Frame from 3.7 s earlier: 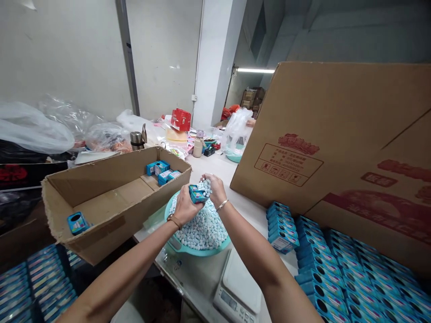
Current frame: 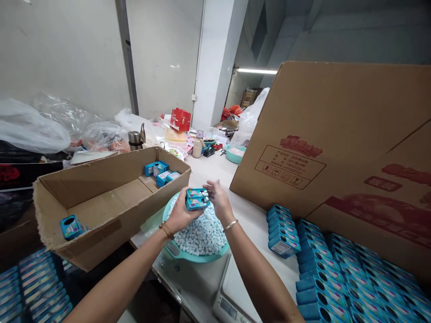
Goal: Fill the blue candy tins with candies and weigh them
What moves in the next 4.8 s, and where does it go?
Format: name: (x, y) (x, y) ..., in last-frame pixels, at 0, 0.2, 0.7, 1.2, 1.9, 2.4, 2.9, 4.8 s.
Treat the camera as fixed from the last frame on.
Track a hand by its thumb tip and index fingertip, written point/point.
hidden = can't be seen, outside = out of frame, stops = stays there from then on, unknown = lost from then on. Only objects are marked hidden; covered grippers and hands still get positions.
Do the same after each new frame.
blue candy tin: (197, 193) (197, 193) (195, 193) (224, 262) (252, 277) (252, 279) (252, 279) (214, 204)
blue candy tin: (197, 203) (197, 203) (194, 203) (220, 284) (234, 286) (198, 274) stops
left hand: (205, 211)/(198, 190) (206, 211)/(197, 190) (204, 214)/(194, 191) (228, 308)/(221, 249) (237, 304)/(239, 269) (206, 283)/(201, 266) outside/(209, 286) (215, 203)/(220, 197)
right hand: (214, 179)/(203, 183) (216, 177)/(203, 181) (211, 180)/(200, 183) (274, 232)/(262, 230) (302, 291)/(292, 287) (299, 290)/(292, 288) (301, 283)/(292, 281) (216, 191)/(214, 193)

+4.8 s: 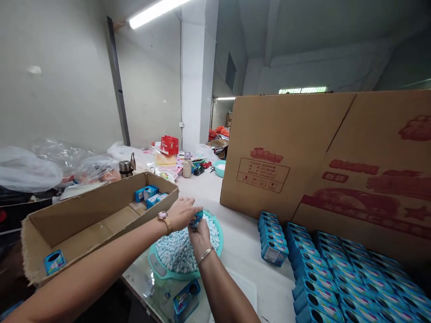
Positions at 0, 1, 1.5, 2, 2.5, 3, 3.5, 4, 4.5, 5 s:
blue candy tin: (197, 218) (241, 287) (242, 287) (242, 287) (241, 287) (242, 291) (264, 288) (263, 285) (262, 281) (258, 277)
handful of pale blue candies: hidden (280, 288) (284, 304) (286, 304) (273, 278) (271, 281) (272, 282) (273, 283) (274, 284) (269, 287)
left hand: (195, 216)/(201, 210) (236, 292)/(237, 264) (190, 285)/(186, 263) (210, 303)/(209, 279) (239, 293)/(235, 261) (239, 297)/(235, 269) (258, 287)/(272, 271) (260, 279)/(274, 270) (260, 278)/(277, 260) (259, 277)/(269, 259)
right hand: (199, 206)/(197, 208) (283, 280)/(283, 275) (289, 296)/(287, 289) (287, 298)/(287, 288) (271, 266)/(273, 261) (274, 270)/(274, 268) (270, 273)/(270, 273) (261, 268)/(263, 272) (268, 269)/(267, 267) (268, 272)/(269, 270)

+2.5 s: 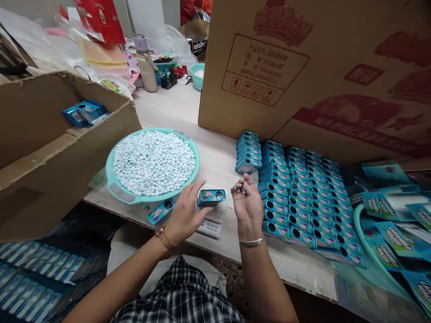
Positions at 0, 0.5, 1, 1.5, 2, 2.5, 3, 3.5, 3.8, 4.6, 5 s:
blue candy tin: (211, 197) (212, 198) (231, 196) (231, 194) (232, 193) (228, 190) (212, 197) stops
handful of pale blue candies: (242, 190) (239, 191) (240, 192) (241, 193) (241, 194) (236, 195) (251, 199) hidden hidden hidden hidden
left hand: (208, 206)/(206, 183) (208, 206)/(206, 187) (227, 199)/(243, 186) (230, 194)/(245, 185) (231, 196)/(253, 180) (230, 195)/(243, 179) (209, 202)/(207, 184) (166, 205)/(162, 190) (169, 212)/(168, 199) (171, 218)/(171, 206) (170, 222)/(170, 209)
right hand: (242, 182)/(246, 177) (244, 183)/(244, 181) (240, 185)/(239, 185) (232, 183)/(233, 185) (238, 183)/(239, 182) (237, 184)/(239, 183) (249, 189)/(249, 187) (248, 194)/(243, 194) (239, 190)/(236, 192) (218, 193)/(219, 195) (218, 190)/(219, 195)

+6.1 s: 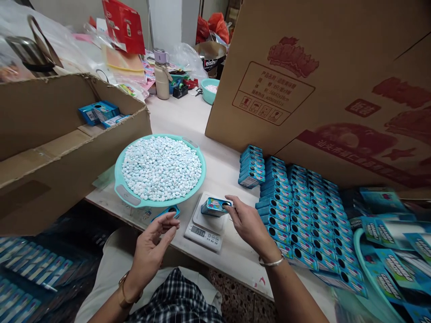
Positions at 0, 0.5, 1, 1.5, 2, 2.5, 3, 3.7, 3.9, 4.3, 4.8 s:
blue candy tin: (215, 207) (215, 207) (215, 207) (217, 207) (242, 187) (228, 172) stops
blue candy tin: (167, 214) (167, 214) (167, 214) (167, 214) (167, 214) (167, 214) (167, 214) (90, 201) (127, 178) (150, 166) (155, 159)
left hand: (174, 226)/(174, 215) (169, 226)/(168, 213) (186, 216)/(184, 198) (215, 216)/(220, 192) (241, 186)/(245, 180) (234, 180)/(237, 153) (160, 232)/(148, 217) (101, 208)/(97, 193) (131, 183)/(130, 174) (151, 172)/(148, 166) (159, 163)/(154, 158)
right hand: (226, 206)/(223, 199) (274, 197)/(265, 196) (265, 214)/(262, 214) (255, 201)/(248, 207) (269, 225)/(258, 231) (261, 217)/(253, 221) (204, 171)/(201, 172) (151, 197)/(147, 177) (155, 176)/(152, 165) (164, 153)/(163, 148) (167, 139)/(165, 147)

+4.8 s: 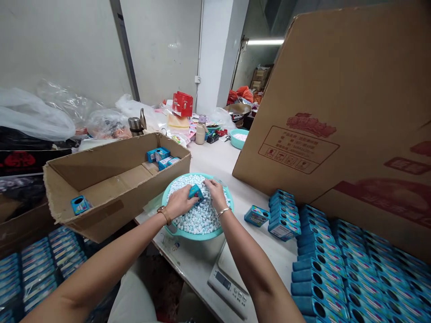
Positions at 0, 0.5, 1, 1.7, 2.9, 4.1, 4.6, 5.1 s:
blue candy tin: (195, 193) (195, 197) (229, 257) (241, 253) (241, 253) (261, 248) (250, 252) (254, 251)
handful of pale blue candies: hidden hidden hidden hidden (267, 206) (271, 268) (293, 285) (296, 289)
left hand: (198, 197)/(194, 192) (198, 200)/(195, 190) (232, 264)/(227, 245) (214, 262)/(212, 246) (230, 269)/(225, 240) (257, 253)/(261, 238) (243, 255)/(241, 232) (225, 250)/(228, 231)
right hand: (206, 178)/(203, 184) (210, 180)/(204, 185) (205, 202)/(202, 190) (206, 186)/(208, 191) (265, 195)/(264, 197) (277, 255)/(277, 254) (291, 266)/(296, 267) (292, 269)/(292, 266)

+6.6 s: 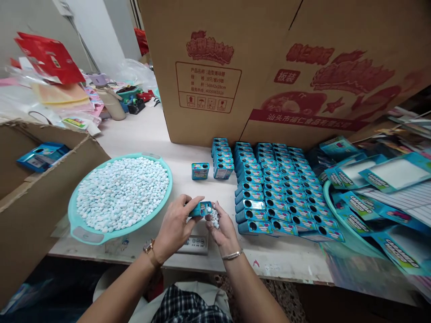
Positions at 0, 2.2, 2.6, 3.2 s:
blue candy tin: (34, 161) (34, 161) (37, 166) outside
blue candy tin: (52, 154) (52, 154) (45, 158) outside
left hand: (198, 216)/(205, 197) (40, 168)/(48, 155) (48, 173)/(58, 157) outside

